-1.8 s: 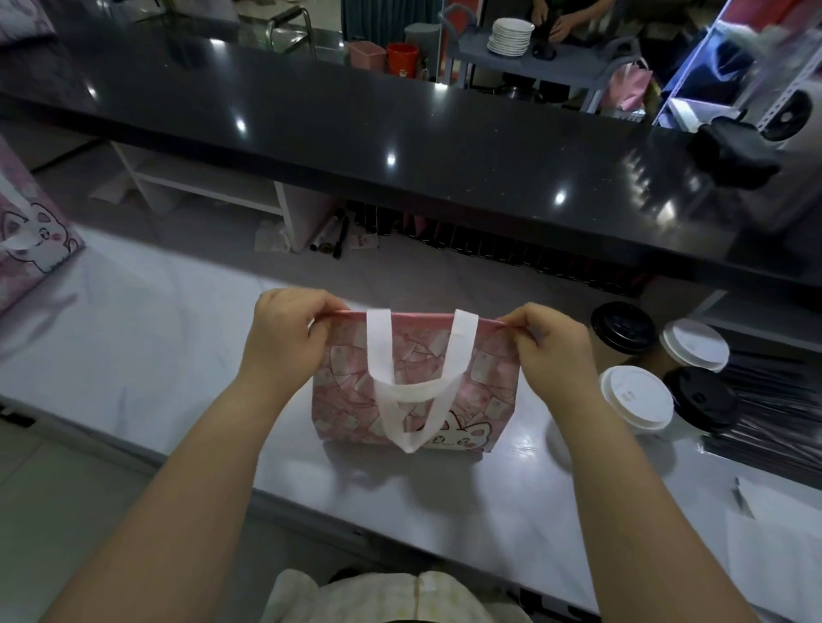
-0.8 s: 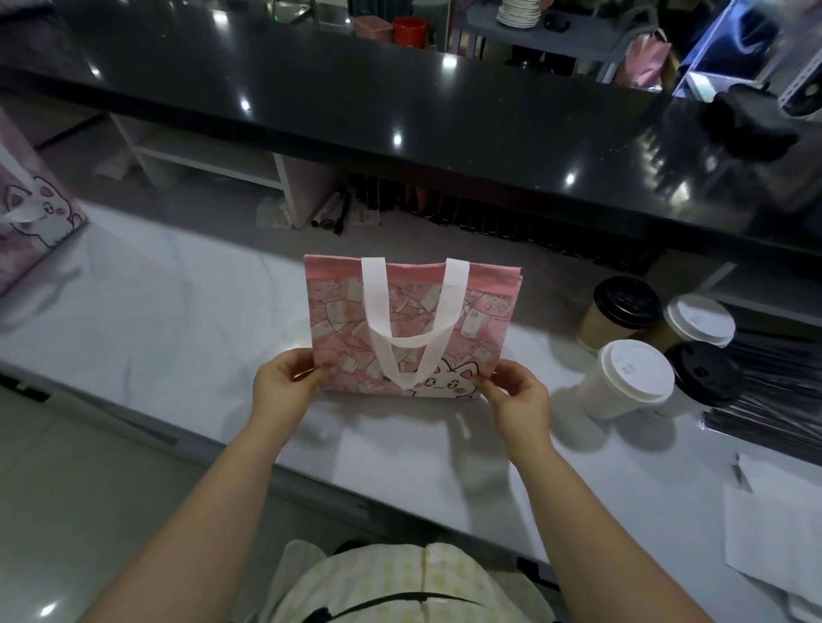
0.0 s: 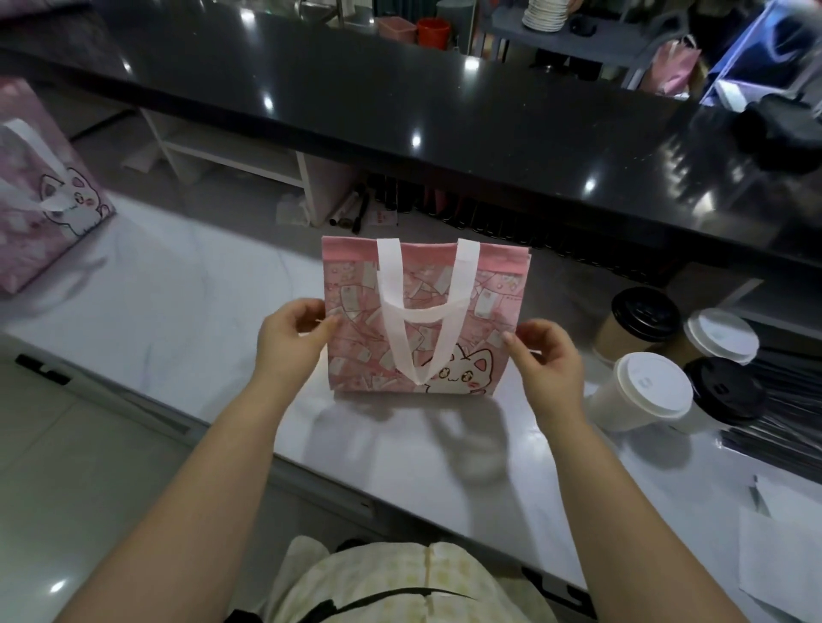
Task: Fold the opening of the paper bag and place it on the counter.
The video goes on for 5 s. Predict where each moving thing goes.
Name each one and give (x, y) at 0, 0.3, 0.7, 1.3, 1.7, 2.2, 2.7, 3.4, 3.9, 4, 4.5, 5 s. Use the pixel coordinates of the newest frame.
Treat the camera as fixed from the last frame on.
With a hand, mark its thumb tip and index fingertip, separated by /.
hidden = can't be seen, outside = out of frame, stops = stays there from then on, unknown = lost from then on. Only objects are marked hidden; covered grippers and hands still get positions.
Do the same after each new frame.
pink cat-print bag with white handles: (423, 319) (385, 296) (91, 253) hidden hidden hidden outside outside outside outside outside outside
left hand: (339, 316)/(336, 312) (303, 263)/(302, 260) outside unknown
right hand: (501, 334)/(514, 331) (467, 270)/(471, 272) (163, 205)/(158, 175) unknown

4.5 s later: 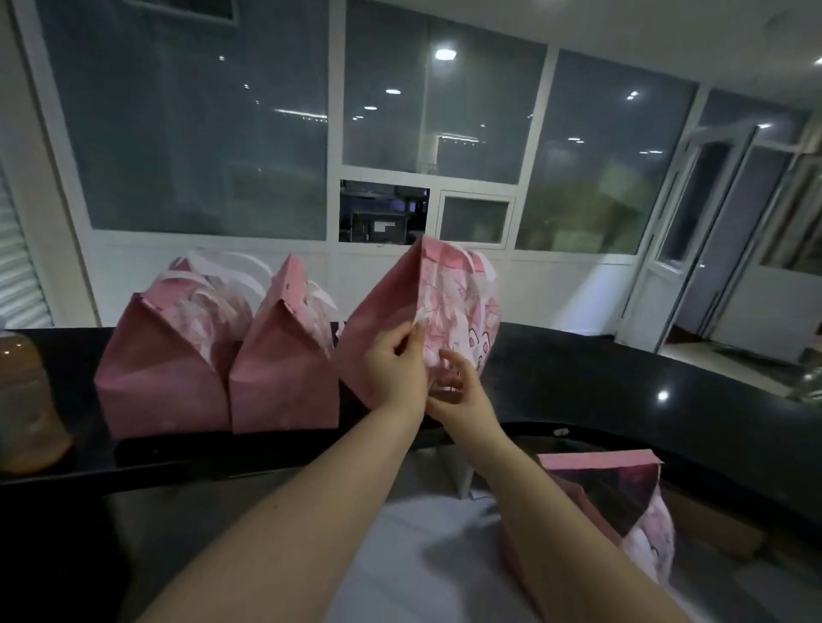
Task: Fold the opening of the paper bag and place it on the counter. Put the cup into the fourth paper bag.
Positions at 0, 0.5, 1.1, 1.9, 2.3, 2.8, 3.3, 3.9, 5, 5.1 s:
pink cat-print bag with white handles: (419, 321) (421, 352) (406, 359) (382, 353) (382, 353) hidden hidden hidden hidden hidden
left hand: (420, 323)/(420, 324) (420, 378)/(413, 364) (372, 395)/(370, 385) (396, 480)/(388, 455) (437, 613)/(432, 573) outside unknown
right hand: (416, 399)/(435, 354) (435, 400)/(455, 370) (434, 398)/(441, 372) (436, 464)/(437, 442) outside/(462, 605) outside unknown

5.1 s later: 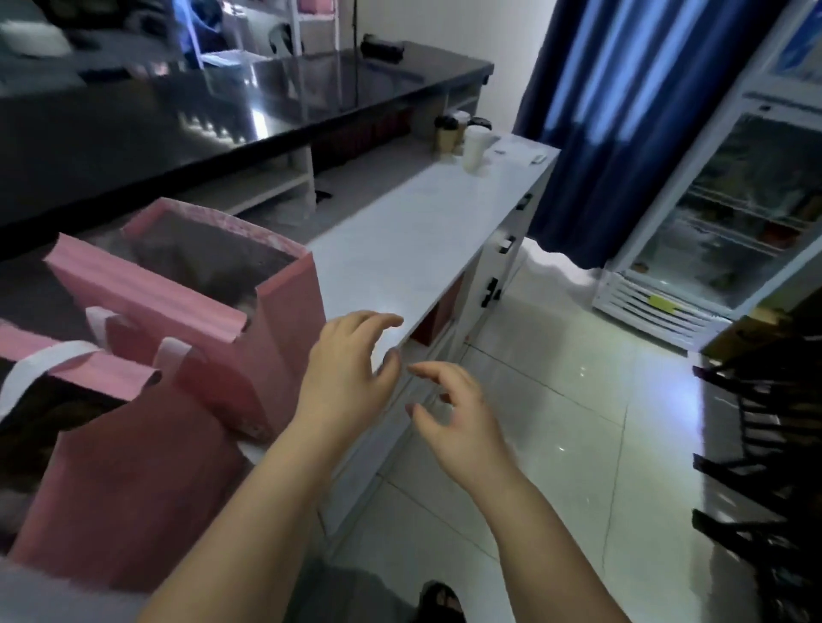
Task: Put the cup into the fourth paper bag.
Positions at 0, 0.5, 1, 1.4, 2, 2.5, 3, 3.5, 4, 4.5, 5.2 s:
pink cat-print bag with white handles: (205, 308) (205, 308) (205, 308) (271, 311) (327, 298) (338, 302) (359, 308) (522, 266) (607, 277) (600, 166) (505, 122)
left hand: (394, 351)/(399, 321) (337, 252)/(333, 225) (216, 326)/(204, 284) (205, 294)/(192, 262) (256, 251)/(251, 243) (289, 292)/(245, 241) (292, 293)/(293, 284) (477, 244)/(485, 239) (570, 241)/(569, 235) (574, 137)/(576, 132) (488, 95)/(492, 89)
right hand: (408, 404)/(406, 367) (403, 299)/(390, 265) (296, 296)/(254, 261) (338, 286)/(325, 286) (412, 270)/(392, 239) (405, 277)/(415, 244) (430, 272)/(437, 266) (581, 262)/(594, 257) (664, 278)/(671, 277) (643, 172)/(652, 161) (539, 118)/(547, 105)

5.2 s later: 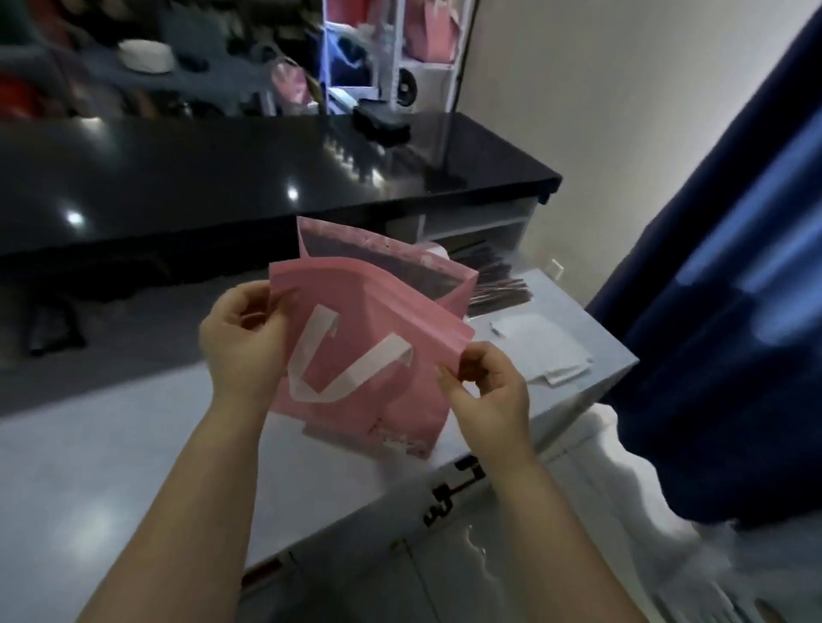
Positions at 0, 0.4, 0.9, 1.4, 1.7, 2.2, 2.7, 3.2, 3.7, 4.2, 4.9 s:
pink cat-print bag with white handles: (370, 344) (320, 348) (317, 349) (316, 340) (288, 373) (242, 376) (244, 376) (225, 378) (270, 332) (262, 332) (263, 346)
white cup with white lid: (418, 315) (418, 315) (418, 315) (418, 315) (418, 315) (418, 315) (418, 315) (418, 315) (418, 315) (400, 325) (299, 228)
left hand: (290, 293)/(285, 287) (216, 305)/(204, 297) (210, 300)/(147, 267) (405, 399)/(337, 329) (268, 394)/(181, 364) (289, 418)/(202, 400) (233, 410)/(156, 403) (197, 405)/(146, 389) (198, 377)/(175, 370) (193, 325)/(121, 301) (227, 350)/(184, 264)
right hand: (436, 373)/(446, 360) (434, 305)/(424, 304) (398, 320)/(424, 256) (378, 346)/(390, 301) (354, 385)/(355, 359) (341, 331)/(338, 309) (320, 314)/(316, 290) (313, 310)/(313, 306) (386, 313)/(384, 281) (398, 338)/(396, 312) (291, 241)/(300, 152)

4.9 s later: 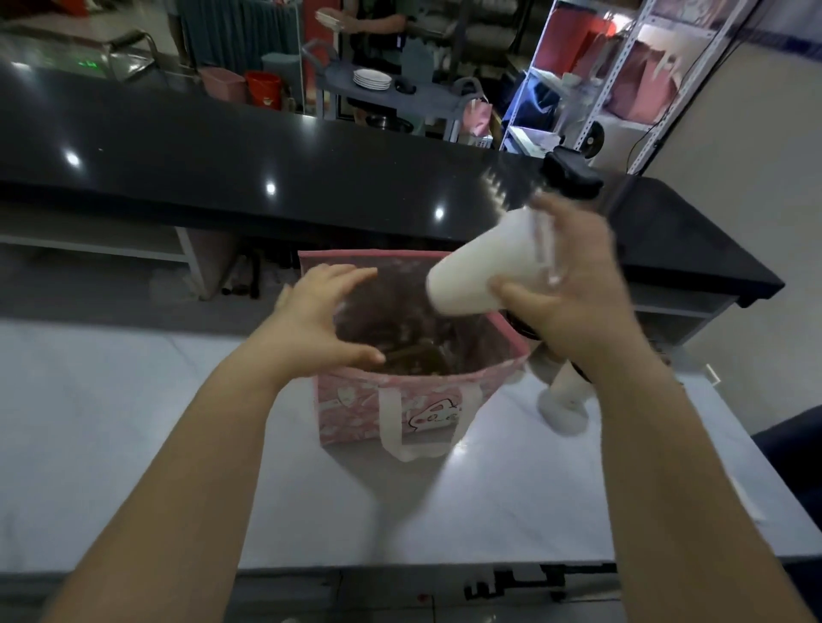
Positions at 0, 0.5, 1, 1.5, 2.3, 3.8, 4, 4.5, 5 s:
pink cat-print bag with white handles: (408, 364) (409, 350) (400, 351) (400, 348) (398, 338) (401, 368) (411, 363) (418, 360) (422, 360)
white cup with white lid: (491, 266) (372, 359) (364, 364) (382, 356) stops
white cup with black lid: (569, 388) (569, 388) (569, 388) (569, 388) (585, 369) (458, 261) (432, 316) (424, 348) (413, 351)
left hand: (384, 358)/(375, 267) (385, 411)/(364, 267) (376, 408)/(357, 273) (381, 340)/(358, 261) (602, 320)/(593, 301) (399, 341)/(386, 254) (412, 374)/(401, 255) (417, 387)/(414, 265) (423, 383)/(415, 267)
right hand: (490, 281)/(532, 197) (371, 378)/(359, 304) (344, 373)/(352, 322) (357, 342)/(366, 295) (591, 356)/(601, 328) (453, 284)/(468, 195) (419, 346)/(415, 273) (419, 373)/(413, 315) (403, 366)/(413, 318)

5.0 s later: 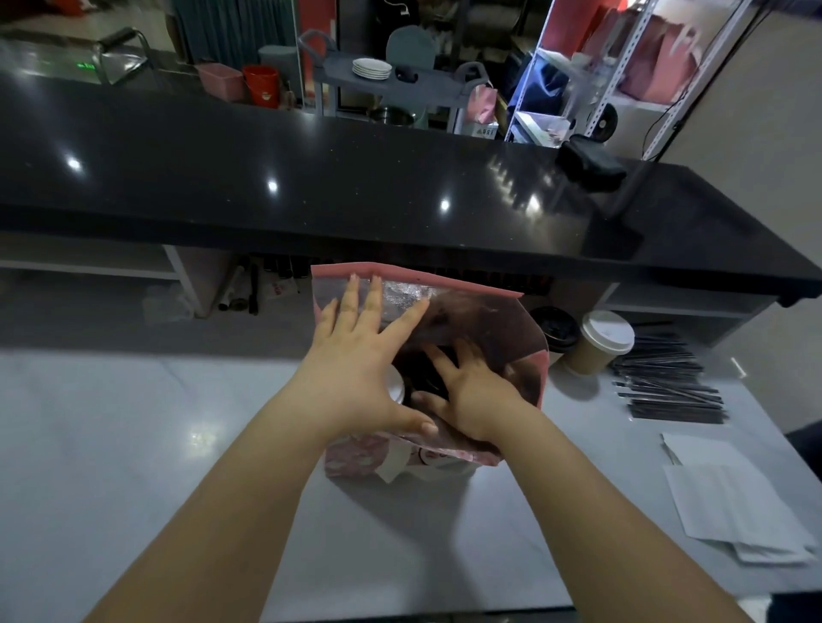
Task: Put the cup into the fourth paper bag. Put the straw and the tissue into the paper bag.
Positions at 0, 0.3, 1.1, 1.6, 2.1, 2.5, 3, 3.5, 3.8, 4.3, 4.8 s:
pink cat-print bag with white handles: (434, 379) (427, 376) (362, 374) (362, 374) (362, 374) (362, 374) (362, 374) (409, 388) (417, 377) (407, 375) (407, 375)
bunch of wrapped black straws: hidden hidden hidden (655, 389) (649, 396) (676, 330) (609, 200) (395, 253) (402, 325) hidden hidden
left hand: (438, 422)/(425, 288) (435, 420)/(425, 289) (638, 314)/(629, 292) (657, 389)/(653, 370) (636, 402)/(629, 384) (637, 345)/(635, 325) (499, 287)/(500, 252) (391, 339)/(377, 262) (402, 358)/(370, 247) (539, 328)/(539, 272) (699, 448)/(694, 407)
right hand: (414, 392)/(423, 337) (406, 392)/(413, 344) (656, 333)/(644, 304) (687, 395)/(661, 370) (664, 397)/(659, 391) (692, 337)/(685, 334) (608, 241)/(629, 222) (415, 283)/(414, 268) (431, 316)/(419, 294) (569, 328)/(556, 300) (793, 479)/(791, 463)

